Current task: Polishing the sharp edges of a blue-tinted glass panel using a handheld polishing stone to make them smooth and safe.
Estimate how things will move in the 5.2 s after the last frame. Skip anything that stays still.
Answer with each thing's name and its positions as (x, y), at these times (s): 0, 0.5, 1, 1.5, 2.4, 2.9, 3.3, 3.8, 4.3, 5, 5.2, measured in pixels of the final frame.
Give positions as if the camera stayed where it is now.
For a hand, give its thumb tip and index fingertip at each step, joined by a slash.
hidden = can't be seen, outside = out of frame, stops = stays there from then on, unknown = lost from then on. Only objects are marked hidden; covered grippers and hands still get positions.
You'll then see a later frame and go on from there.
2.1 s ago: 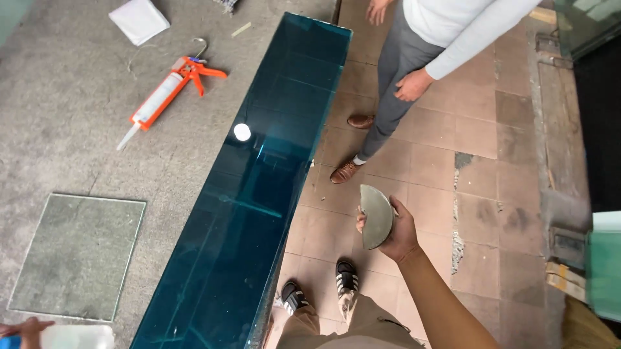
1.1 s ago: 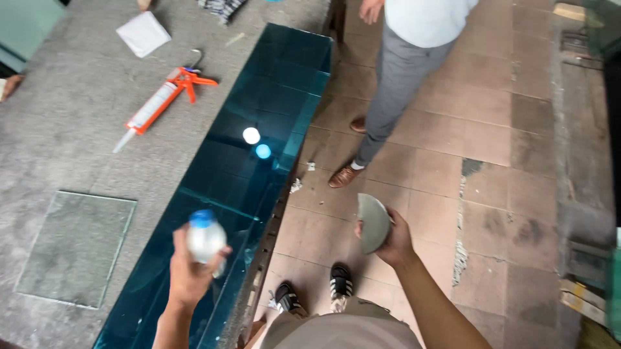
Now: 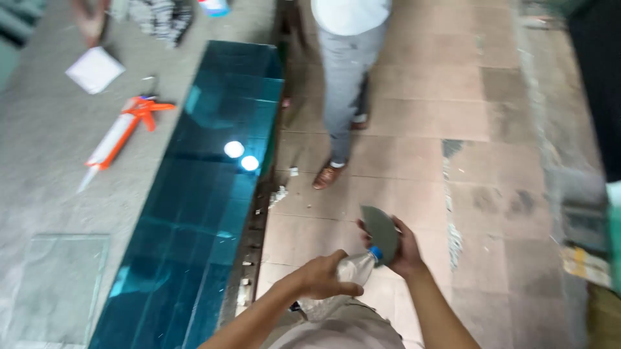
half-round grey polishing stone: (380, 233) (402, 257) (310, 246) (224, 266) (185, 319) (206, 251) (217, 227) (218, 212) (224, 234) (236, 140) (234, 148)
clear plastic water bottle with blue cap: (344, 278) (74, 209) (118, 219) stops
left hand: (359, 293)/(345, 263) (94, 209)/(59, 204) (128, 222)/(98, 215) (118, 240)/(131, 255) (117, 236)/(133, 255) (122, 238)/(135, 255) (122, 241)/(135, 264) (122, 241)/(132, 267) (121, 243)/(131, 270) (128, 262)/(129, 265) (126, 259)/(137, 268)
right hand: (390, 218)/(364, 218) (403, 238)/(395, 243) (302, 225)/(306, 233) (217, 263)/(234, 247) (178, 324)/(205, 300) (199, 258)/(227, 243) (210, 233)/(230, 221) (216, 215)/(230, 200) (224, 225)/(237, 217) (236, 143)/(241, 135) (237, 147)/(241, 148)

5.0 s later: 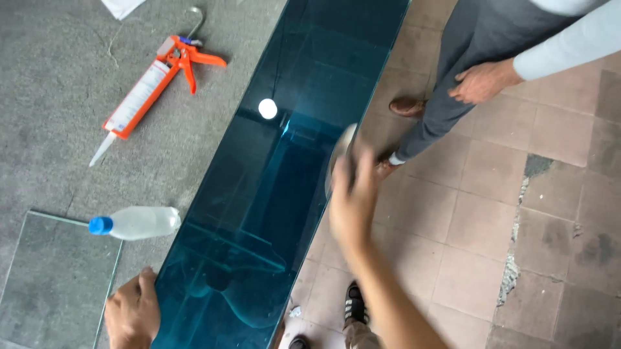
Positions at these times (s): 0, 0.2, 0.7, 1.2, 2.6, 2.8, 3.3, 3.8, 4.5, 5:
half-round grey polishing stone: (342, 159) (335, 171) (375, 79) (389, 44) outside (398, 22) (394, 25) (356, 116) outside (384, 37)
right hand: (343, 168)/(349, 152) (342, 173)/(343, 171) (373, 84)/(380, 78) (389, 46)/(397, 38) (412, 2)/outside (405, 10)/(406, 11) (396, 25)/(399, 24) (361, 112)/(377, 98) outside (387, 25)/(396, 20)

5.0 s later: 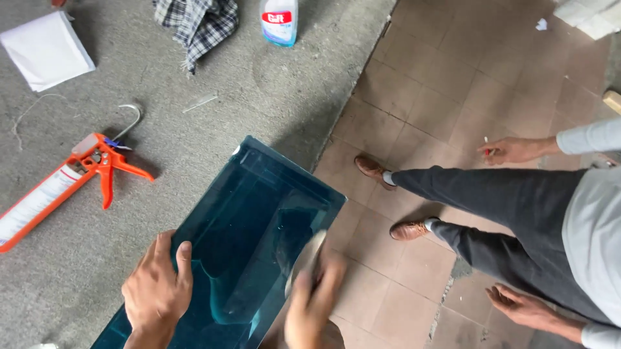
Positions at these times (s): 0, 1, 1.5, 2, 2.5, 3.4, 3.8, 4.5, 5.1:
half-round grey polishing stone: (307, 263) (291, 286) (327, 234) (299, 274) (329, 223) (324, 232) (306, 262) (342, 211) (311, 253)
left hand: (184, 242)/(173, 234) (185, 241)/(176, 237) (184, 242)/(175, 237) (185, 244)/(174, 235) (183, 244)/(171, 235) (181, 243)/(170, 236) (178, 244)/(166, 237) (173, 247)/(161, 239) (178, 242)/(166, 236)
right hand: (310, 259)/(326, 235) (304, 268)/(316, 251) (331, 243)/(336, 229) (306, 271)/(323, 244) (325, 237)/(339, 218) (325, 243)/(337, 224) (317, 259)/(326, 243) (339, 224)/(348, 211) (316, 254)/(335, 239)

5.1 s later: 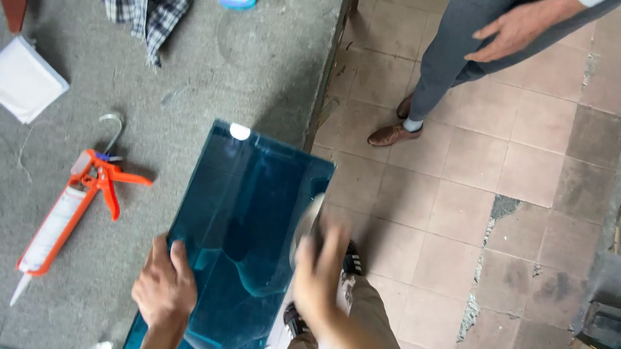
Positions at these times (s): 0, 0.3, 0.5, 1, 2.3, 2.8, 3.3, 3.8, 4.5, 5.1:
half-round grey polishing stone: (309, 231) (276, 325) (304, 211) (278, 304) (314, 226) (329, 205) (346, 185) (342, 178) (341, 200) (341, 178)
left hand: (174, 243)/(166, 238) (181, 241)/(171, 235) (179, 261)/(164, 238) outside (224, 167)/(193, 138) (223, 166)/(196, 140) (228, 165)/(201, 139) stops
right hand: (311, 231)/(333, 211) (279, 319)/(302, 285) (289, 225)/(314, 202) (266, 324)/(291, 289) (313, 223)/(328, 203) (338, 202)/(343, 188) (364, 159)/(356, 157) (360, 161)/(349, 172) (360, 164)/(343, 180) (360, 160)/(343, 171)

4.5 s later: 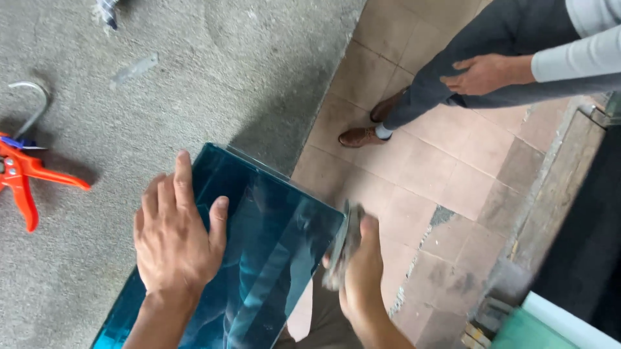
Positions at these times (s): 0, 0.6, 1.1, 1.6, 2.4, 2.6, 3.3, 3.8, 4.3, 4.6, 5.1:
half-round grey polishing stone: (343, 245) (343, 218) (344, 218) (344, 223) (340, 235) (344, 232) (342, 232) (358, 203) (366, 213) (347, 239) (350, 225)
left hand: (221, 196)/(177, 152) (221, 199)/(181, 154) (219, 196)/(179, 153) (219, 200)/(177, 158) (212, 198)/(169, 161) (212, 199)/(170, 162) (211, 199)/(168, 161) (218, 193)/(178, 153) (225, 191)/(187, 150) (222, 193)/(184, 152) (218, 197)/(179, 154)
right hand: (369, 209)/(346, 221) (365, 199)/(346, 209) (367, 215)/(350, 203) (365, 226)/(356, 214) (363, 213)/(357, 203) (344, 252)/(359, 232) (357, 222)/(343, 212) (364, 187)/(357, 175) (376, 201)/(358, 193) (367, 229)/(342, 214) (364, 197)/(349, 188)

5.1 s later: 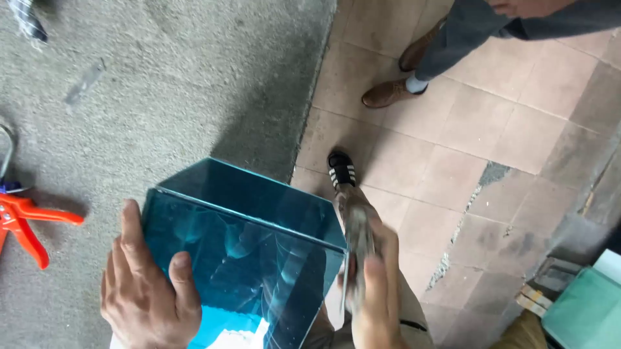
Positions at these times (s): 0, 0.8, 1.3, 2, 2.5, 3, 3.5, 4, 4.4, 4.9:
half-round grey polishing stone: (356, 260) (357, 260) (360, 232) (351, 249) (427, 273) (467, 255) (482, 246) (452, 133) (476, 188) outside
left hand: (177, 253)/(124, 204) (178, 258)/(127, 208) (178, 257)/(125, 207) (172, 254)/(117, 208) (339, 283)/(321, 258) (344, 234)/(342, 248) (334, 261)/(322, 228) outside outside outside
right hand: (371, 227)/(357, 202) (371, 268)/(370, 221) (378, 260)/(369, 208) (369, 243)/(347, 210) (447, 273)/(420, 244) (493, 247)/(465, 224) (508, 232)/(474, 209) (478, 104)/(439, 94) (492, 175)/(414, 161) outside/(495, 307)

